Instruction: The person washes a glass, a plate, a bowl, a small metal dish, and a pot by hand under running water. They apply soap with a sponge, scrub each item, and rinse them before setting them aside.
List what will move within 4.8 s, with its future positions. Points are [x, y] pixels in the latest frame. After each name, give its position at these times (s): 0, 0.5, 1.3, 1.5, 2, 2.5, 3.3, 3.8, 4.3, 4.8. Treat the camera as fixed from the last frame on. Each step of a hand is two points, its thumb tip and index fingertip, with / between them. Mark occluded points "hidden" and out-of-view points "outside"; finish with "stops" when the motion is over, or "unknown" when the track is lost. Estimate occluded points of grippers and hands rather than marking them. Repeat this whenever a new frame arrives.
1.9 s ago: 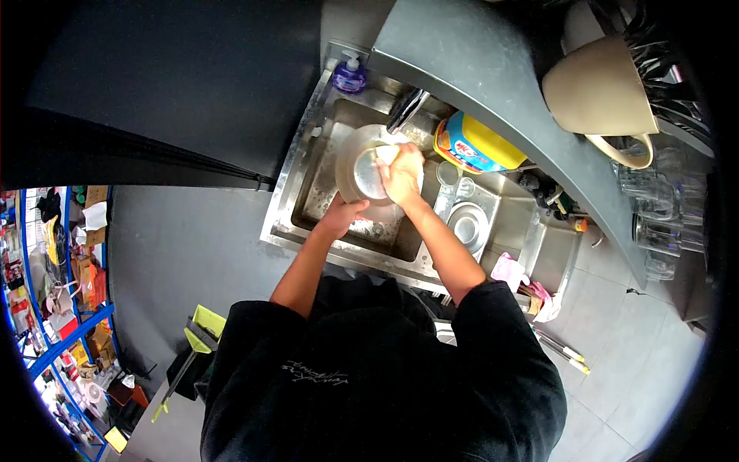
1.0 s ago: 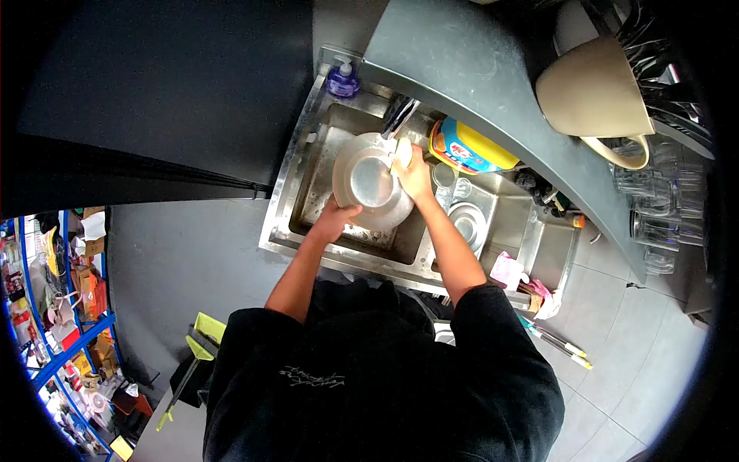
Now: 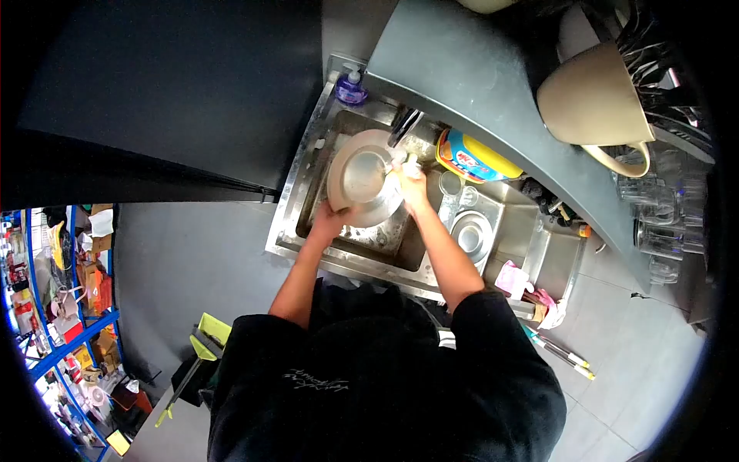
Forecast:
round metal plate: [366, 178] [364, 169] [360, 163] [372, 176] [368, 179] [374, 177] [373, 182] [365, 176] [374, 186] [370, 160]
yellow sponge: [406, 169] [396, 180] [372, 179] [393, 168] [405, 164] [404, 196] [386, 169] [385, 181] [398, 160] [388, 200]
left hand: [356, 205]/[350, 194] [353, 194]/[342, 183] [366, 202]/[360, 188] [363, 206]/[356, 189] [360, 208]/[352, 197] [378, 220]/[383, 198] [342, 174]/[345, 173] [336, 175]/[339, 174] [336, 189]/[338, 180] [335, 171]/[346, 166]
right hand: [392, 167]/[392, 169] [393, 168]/[392, 170] [367, 187]/[384, 155] [386, 164]/[406, 138] [393, 162]/[401, 157] [404, 182]/[403, 181] [384, 152]/[391, 138] [385, 164]/[393, 146] [394, 148]/[393, 141] [410, 187]/[409, 179]

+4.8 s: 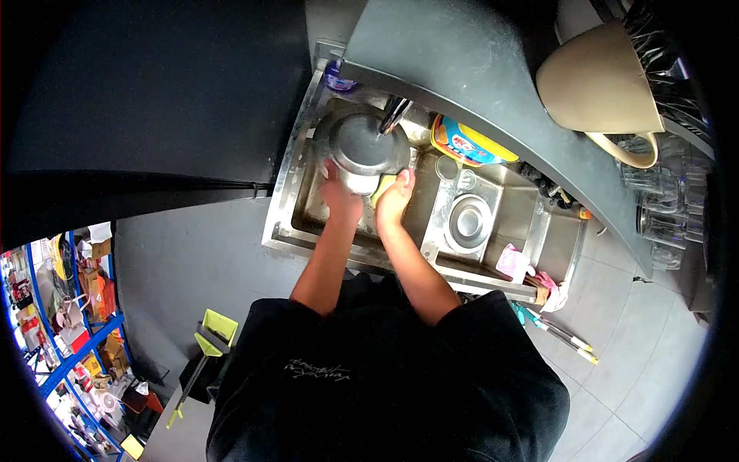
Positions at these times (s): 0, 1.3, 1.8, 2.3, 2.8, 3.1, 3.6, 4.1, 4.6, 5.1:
round metal plate: [363, 148] [388, 202] [374, 161] [383, 198] [387, 167] [371, 172] [364, 167] [371, 180] [377, 165] [392, 157]
yellow sponge: [382, 188] [374, 157] hidden hidden hidden [393, 178] [390, 175] [398, 185] [405, 195] [419, 197]
left hand: [326, 162]/[338, 156] [377, 197]/[376, 181] [368, 176]/[365, 163] [373, 191]/[374, 176] [354, 164]/[361, 167] [339, 168]/[343, 170] [327, 166]/[340, 167] [338, 171]/[337, 181] [379, 199]/[392, 183] [358, 180]/[375, 147]
right hand: [405, 174]/[403, 166] [372, 145]/[370, 136] [377, 174]/[383, 151] [381, 150]/[376, 145] [371, 173]/[373, 152] [393, 162]/[398, 145] [392, 155]/[394, 141] [392, 143]/[387, 141] [417, 171]/[398, 173] [412, 181]/[416, 177]

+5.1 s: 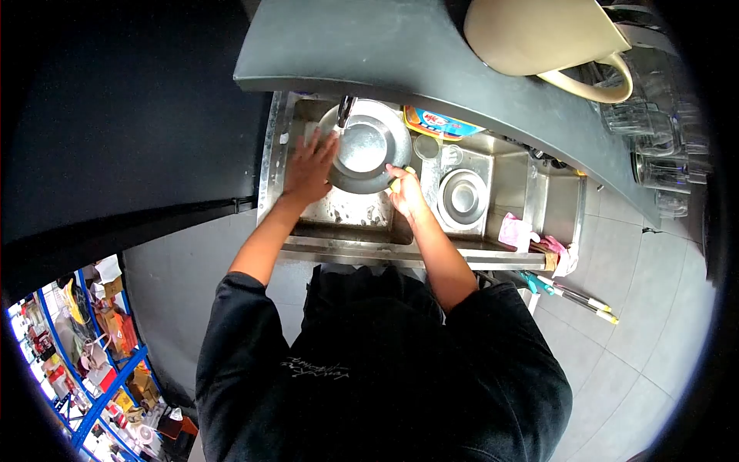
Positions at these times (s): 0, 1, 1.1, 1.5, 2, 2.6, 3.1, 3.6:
round metal plate: [364, 147] [337, 140] [326, 137] [337, 145] [350, 157] [354, 165] [347, 164] [347, 169]
yellow sponge: [398, 182] [349, 139] [351, 148] [358, 148] [350, 150] [376, 133] [361, 126] [381, 141]
left hand: [331, 177]/[340, 141] [334, 168]/[335, 161] [332, 165]/[332, 157] [327, 168]/[328, 164] [327, 173]/[324, 167] [345, 187]/[337, 170] [338, 188]/[328, 173] [329, 189]/[321, 177]
right hand: [388, 167]/[392, 162] [337, 152]/[351, 119] [339, 156]/[355, 127] [354, 145]/[365, 136] [352, 156]/[355, 128] [369, 143]/[385, 118] [356, 138]/[372, 113] [369, 140]/[373, 140]

